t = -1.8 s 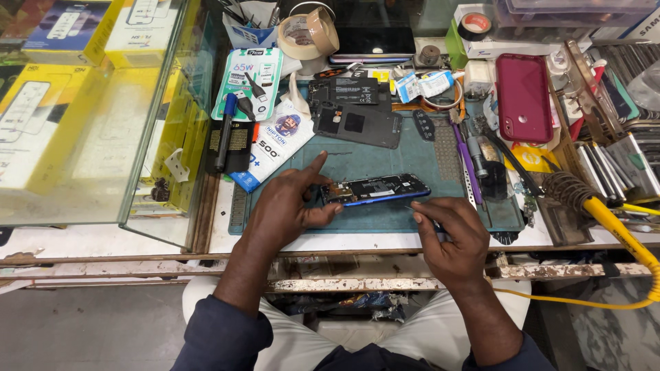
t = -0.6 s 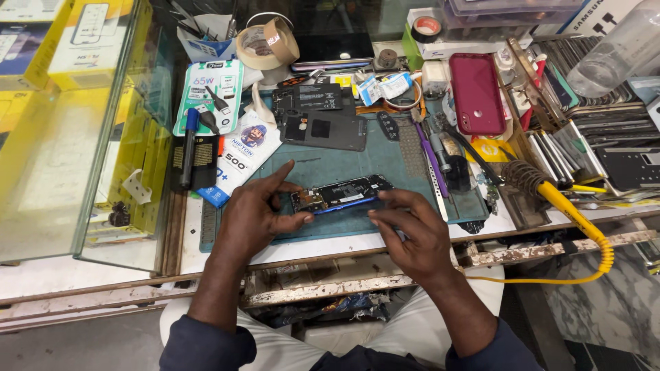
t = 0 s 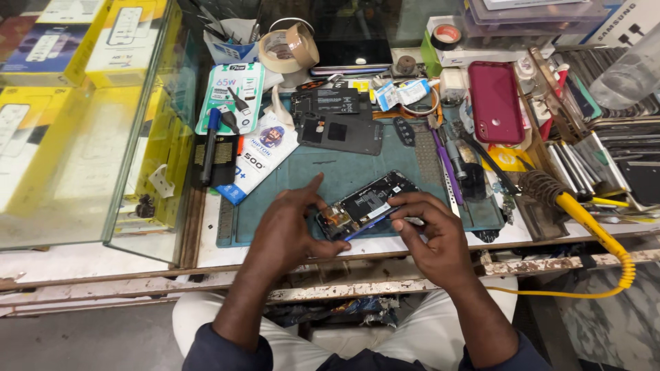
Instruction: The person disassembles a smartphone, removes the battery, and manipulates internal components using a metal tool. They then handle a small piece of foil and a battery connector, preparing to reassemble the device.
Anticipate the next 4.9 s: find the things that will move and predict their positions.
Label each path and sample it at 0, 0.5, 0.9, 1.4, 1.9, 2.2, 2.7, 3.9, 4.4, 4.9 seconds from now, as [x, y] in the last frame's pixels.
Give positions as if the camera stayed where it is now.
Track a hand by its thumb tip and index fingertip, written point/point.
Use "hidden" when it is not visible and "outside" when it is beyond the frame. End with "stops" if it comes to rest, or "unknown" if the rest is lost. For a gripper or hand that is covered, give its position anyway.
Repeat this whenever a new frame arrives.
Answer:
opened blue smartphone: [366, 206] [365, 218] [351, 241] [325, 230] [318, 231] [317, 231] [317, 226] [330, 228] [323, 223] [324, 219]
small silver foil-like metal tool: [411, 221] [405, 220] [391, 229] [402, 226] [375, 263] [374, 263] [380, 268] [392, 267] [389, 267] [391, 258]
left hand: [345, 253]/[319, 173] [363, 300]/[329, 215] [352, 279]/[348, 231] [344, 244]/[334, 221] [335, 239]/[323, 226] [336, 237]/[322, 226] [345, 236]/[325, 223] [353, 237]/[337, 225] [352, 233]/[332, 223] [350, 229]/[332, 219]
right hand: [396, 224]/[393, 218] [390, 225]/[388, 220] [374, 236]/[372, 232] [380, 237]/[377, 229] [357, 267]/[353, 260] [357, 267]/[352, 258] [362, 266]/[363, 262] [374, 269]/[371, 266] [372, 265]/[372, 262] [372, 257]/[370, 255]

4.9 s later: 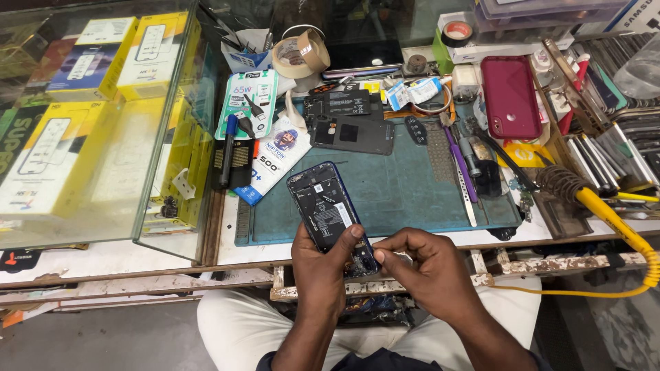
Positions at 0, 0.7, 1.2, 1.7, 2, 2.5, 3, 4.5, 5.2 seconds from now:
opened blue smartphone: [331, 218] [329, 224] [328, 227] [323, 231] [326, 234] [328, 236] [331, 237] [331, 258] [334, 255]
small silver foil-like metal tool: [399, 257] [397, 242] [394, 238] [395, 237] [399, 246] [394, 252] [396, 252] [404, 261] [406, 257]
left hand: [356, 227]/[339, 218] [333, 218]/[334, 204] [327, 222]/[332, 205] [331, 227]/[330, 200] [336, 233]/[333, 202] [344, 237]/[335, 204] [350, 240]/[340, 207] [355, 256]/[341, 222] [357, 254]/[345, 222]
right hand: [379, 255]/[378, 253] [380, 242]/[375, 235] [381, 237]/[371, 228] [384, 241]/[384, 227] [385, 243]/[387, 236] [383, 248]/[388, 242] [383, 249]/[387, 241] [389, 256]/[399, 248] [390, 254]/[397, 245]

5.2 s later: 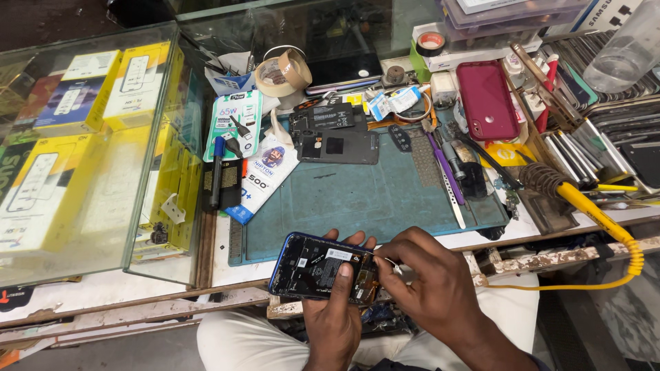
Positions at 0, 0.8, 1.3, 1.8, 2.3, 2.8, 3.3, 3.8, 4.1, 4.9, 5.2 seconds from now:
opened blue smartphone: [325, 269] [326, 268] [325, 268] [330, 272] [338, 273] [338, 273] [338, 271] [327, 269] [327, 273] [338, 279] [341, 282]
small silver foil-like metal tool: [394, 266] [389, 269] [393, 270] [406, 262] [405, 272] [406, 271] [403, 270] [410, 264] [405, 267] [392, 273] [392, 279]
left hand: [347, 266]/[334, 235] [351, 267]/[338, 235] [346, 265]/[333, 235] [347, 272]/[338, 242] [353, 273]/[343, 243] [357, 275]/[350, 247] [358, 273]/[352, 245] [340, 265]/[333, 236] [344, 269]/[334, 241] [350, 271]/[346, 265] [352, 274]/[348, 267]
right hand: [379, 264]/[384, 254] [375, 264]/[385, 257] [378, 265]/[388, 259] [389, 263]/[379, 244] [385, 274]/[378, 269] [384, 278]/[386, 272] [386, 280]/[390, 272] [394, 263]/[385, 243] [385, 273]/[379, 262] [382, 285]/[377, 281] [382, 291]/[378, 291]

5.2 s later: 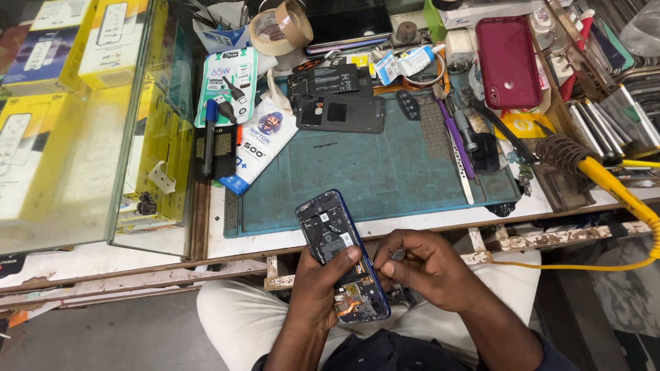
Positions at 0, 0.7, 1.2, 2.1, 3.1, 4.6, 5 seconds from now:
opened blue smartphone: [342, 257] [357, 351] [366, 356] [350, 318] [348, 309] [338, 268] [345, 206]
small silver foil-like metal tool: [397, 256] [412, 363] [416, 370] [417, 333] [415, 322] [427, 281] [429, 250]
left hand: [355, 249]/[351, 241] [378, 361]/[374, 341] outside/[383, 354] [376, 323]/[370, 313] [374, 313]/[369, 303] [362, 270]/[354, 253] [363, 189]/[356, 177]
right hand: [385, 268]/[381, 267] outside outside [397, 346]/[392, 338] [397, 334]/[395, 333] [417, 281]/[411, 279] [415, 249]/[410, 250]

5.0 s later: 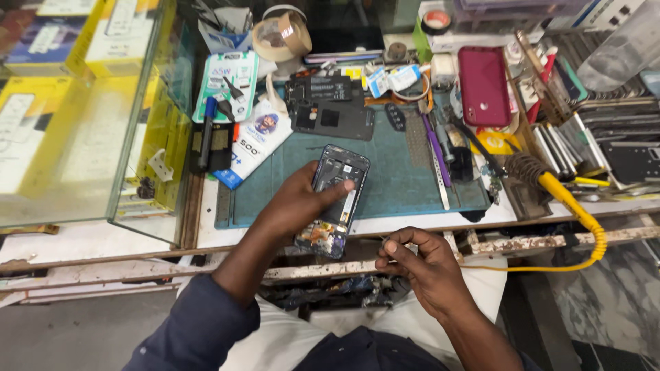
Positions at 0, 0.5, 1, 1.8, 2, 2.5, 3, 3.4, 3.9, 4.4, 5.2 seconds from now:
opened blue smartphone: [332, 202] [349, 177] [358, 174] [351, 178] stops
small silver foil-like metal tool: [406, 247] [413, 211] [418, 196] [408, 206] [402, 214] [392, 226] [393, 230] [394, 230] [395, 233] [393, 239] [395, 249]
left hand: [350, 187]/[343, 177] [378, 163]/[364, 157] [375, 175]/[363, 152] [371, 210]/[369, 201] [378, 217]/[379, 212] [362, 227]/[363, 227] [355, 228]/[361, 229] [356, 232]/[362, 229] stops
right hand: [394, 245]/[389, 247] [395, 206]/[392, 207] [399, 191]/[397, 191] [401, 201]/[395, 199] [394, 208]/[390, 205] [381, 225]/[375, 219] [379, 226]/[373, 221] [378, 229]/[374, 223] [376, 233]/[374, 226] [374, 237]/[373, 227] [373, 244]/[374, 232]

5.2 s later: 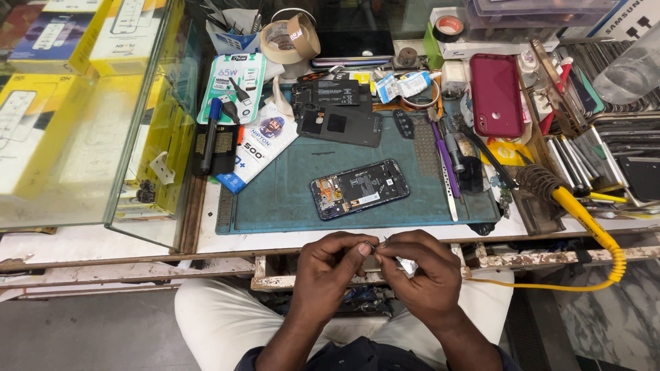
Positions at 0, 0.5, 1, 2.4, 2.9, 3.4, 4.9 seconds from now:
small silver foil-like metal tool: [405, 265] [400, 264] [402, 262] [401, 256] [400, 254] [365, 245] [371, 248]
left hand: [367, 248]/[374, 242] [365, 252]/[374, 247] [367, 255]/[370, 259] [364, 262]/[369, 258] [358, 259]/[360, 262] [348, 247]/[351, 253] [352, 248]/[354, 253]
right hand: [382, 258]/[384, 246] [373, 260]/[375, 238] [382, 262]/[383, 250] [381, 259]/[381, 251] [382, 254]/[378, 245] [375, 254]/[371, 243] [370, 253]/[366, 248]

